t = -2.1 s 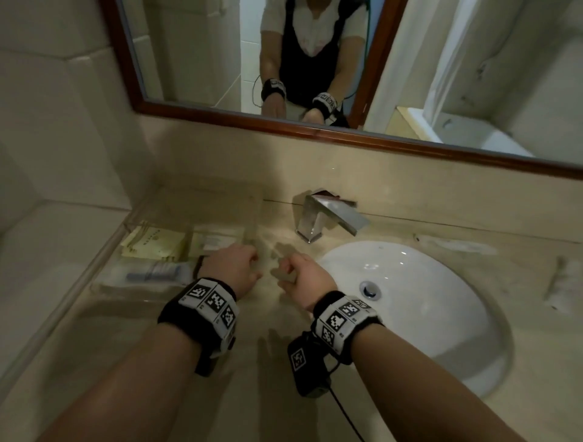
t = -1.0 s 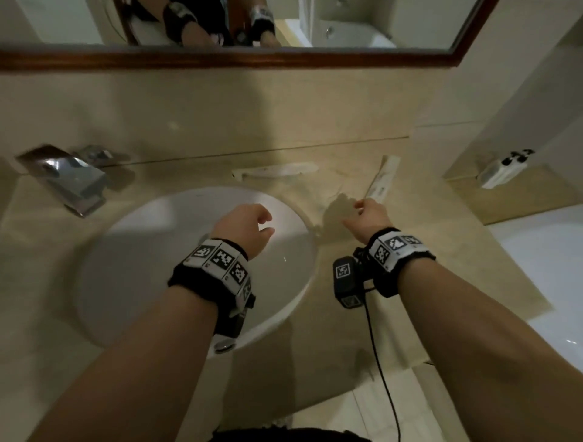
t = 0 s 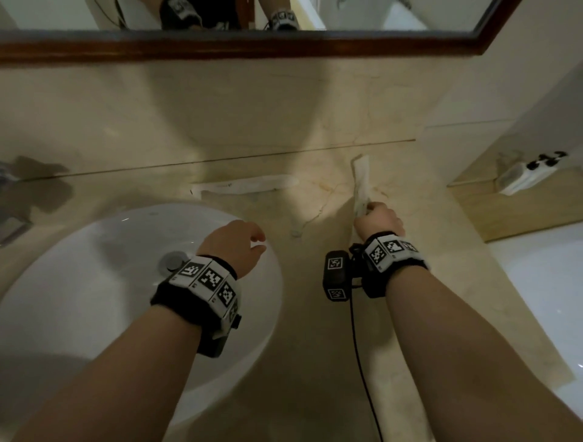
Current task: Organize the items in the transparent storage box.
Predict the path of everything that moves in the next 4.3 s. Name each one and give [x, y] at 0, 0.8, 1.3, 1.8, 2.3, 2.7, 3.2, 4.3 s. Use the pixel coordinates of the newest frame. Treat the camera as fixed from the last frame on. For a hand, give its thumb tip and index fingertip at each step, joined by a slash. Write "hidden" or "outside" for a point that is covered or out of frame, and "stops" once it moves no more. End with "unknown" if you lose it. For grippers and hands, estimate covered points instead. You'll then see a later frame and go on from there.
long white wrapped toiletry packet: [362, 187] [304, 219] [260, 244] [146, 251] outside outside outside outside
left hand: [264, 241]/[263, 235] [265, 241]/[261, 194] [212, 252]/[217, 244] [39, 277]/[72, 254] outside outside outside outside
right hand: [363, 212]/[367, 208] [346, 237]/[341, 238] [291, 252]/[285, 243] [156, 266]/[155, 252] outside outside outside outside

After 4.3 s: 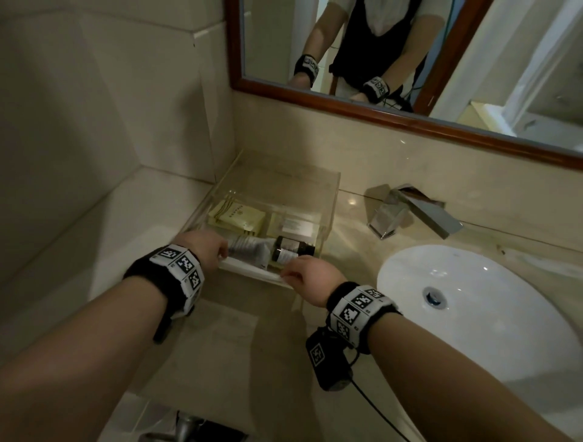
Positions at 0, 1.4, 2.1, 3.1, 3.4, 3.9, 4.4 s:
long white wrapped toiletry packet: [253, 272] hidden hidden hidden [211, 259] stops
long white wrapped toiletry packet: [547, 264] [547, 264] [539, 263] [562, 283] [538, 291] [446, 294] [331, 263]
left hand: [218, 257]/[226, 252] [528, 278]/[527, 265] [515, 263]/[520, 248] [534, 263]/[519, 258] [513, 279]/[505, 269] [411, 276]/[411, 270] [292, 248]/[291, 245]
right hand: [286, 272]/[280, 272] outside [572, 278]/[555, 260] outside outside/[566, 298] [491, 302]/[472, 302] [368, 263]/[358, 265]

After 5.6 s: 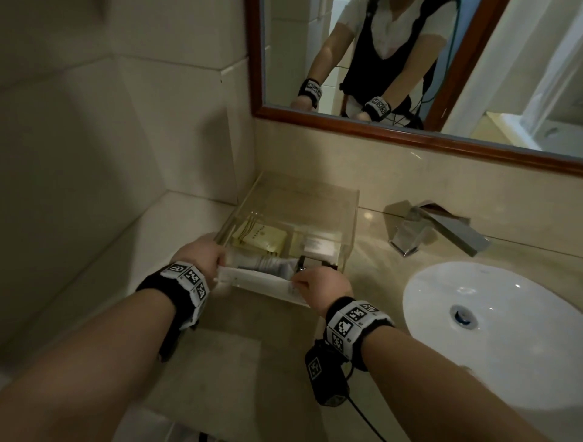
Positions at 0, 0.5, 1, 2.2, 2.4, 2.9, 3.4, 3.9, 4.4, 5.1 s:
long white wrapped toiletry packet: [258, 282] [272, 287] [299, 289] stops
small round cream soap: [473, 382] [473, 382] hidden [469, 380] [474, 384] [483, 354] [429, 303] [330, 280] [320, 282] [319, 289]
left hand: [215, 267]/[224, 263] [263, 272]/[262, 267] [287, 269]/[288, 268] [463, 330]/[455, 328] [463, 332]/[455, 331] [465, 331]/[456, 324] [427, 309]/[415, 294] [301, 280]/[301, 266] [291, 286]/[298, 283] [294, 255]/[291, 250]
right hand: [298, 276]/[289, 277] [297, 284]/[292, 283] [347, 279]/[345, 275] [471, 384]/[461, 366] [475, 394]/[467, 374] [479, 354]/[472, 346] [429, 305]/[426, 296] [330, 277]/[329, 269] [319, 281]/[320, 276] [327, 274]/[325, 271]

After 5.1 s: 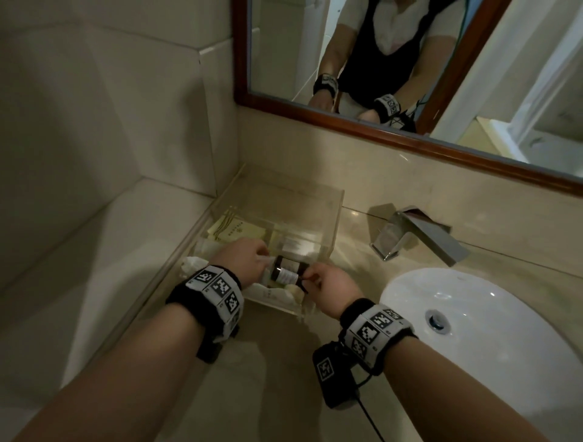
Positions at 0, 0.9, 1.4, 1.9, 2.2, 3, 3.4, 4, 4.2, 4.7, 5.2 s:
left hand: [270, 258]/[268, 252] [283, 239]/[276, 255] [279, 245]/[271, 255] [284, 247]/[272, 254] [280, 242]/[280, 247] [282, 249]/[281, 252] [274, 244]/[267, 254] [279, 240]/[272, 249] [236, 227]/[231, 227] [227, 231]/[230, 216] [231, 237]/[236, 225]
right hand: [304, 280]/[302, 275] [319, 263]/[316, 254] [321, 261]/[318, 250] [313, 260]/[311, 251] [313, 255]/[316, 244] [307, 252]/[308, 251] [300, 257]/[301, 237] [306, 246]/[304, 246] [286, 240]/[282, 243] [257, 247]/[257, 246] [255, 242]/[246, 241]

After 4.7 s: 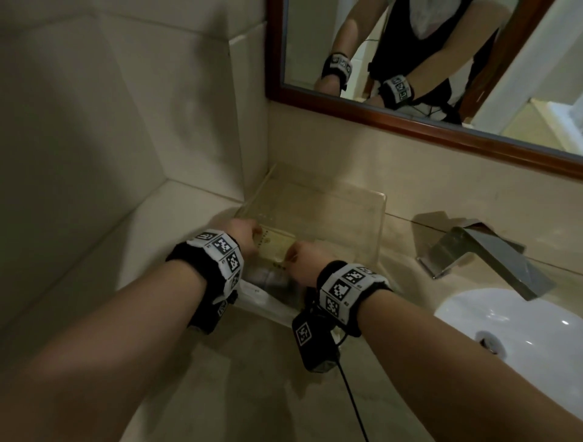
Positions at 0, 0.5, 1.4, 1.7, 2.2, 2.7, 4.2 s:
long white wrapped toiletry packet: [264, 302] [264, 302] [264, 302] [264, 302] [264, 302] [257, 288] [258, 290]
left hand: [257, 243]/[260, 225] [261, 249]/[266, 234] [253, 250]/[262, 232] [253, 277]/[256, 256] [247, 291]/[248, 275] [226, 275]/[235, 262] [220, 284]/[239, 269]
right hand: [290, 263]/[290, 260] [288, 258]/[277, 254] [287, 261]/[282, 253] [284, 281]/[292, 269] [282, 281]/[287, 268] [289, 305]/[290, 303] [282, 313]/[291, 301]

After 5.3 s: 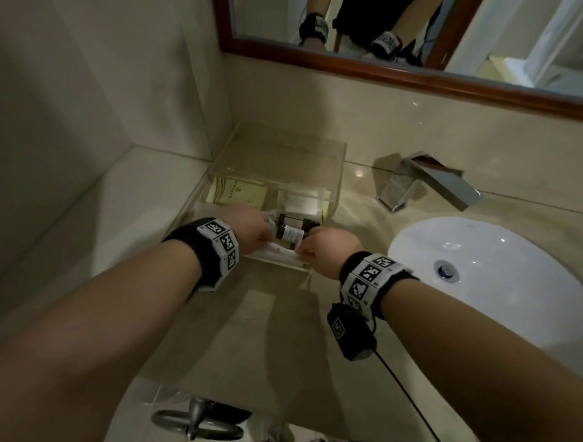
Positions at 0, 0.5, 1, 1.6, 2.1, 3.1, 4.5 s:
long white wrapped toiletry packet: [266, 254] [266, 254] [266, 254] [266, 254] [266, 254] [246, 243] [252, 228]
left hand: [272, 239]/[276, 237] [290, 232]/[289, 227] [291, 229]/[287, 225] [293, 220]/[290, 204] [282, 228]/[279, 220] [218, 245]/[214, 233] [213, 224]/[222, 208]
right hand: [299, 250]/[295, 252] [316, 242]/[319, 242] [318, 241]/[316, 239] [322, 226]/[315, 219] [324, 230]/[321, 227] [284, 263]/[285, 260] [286, 238]/[283, 233]

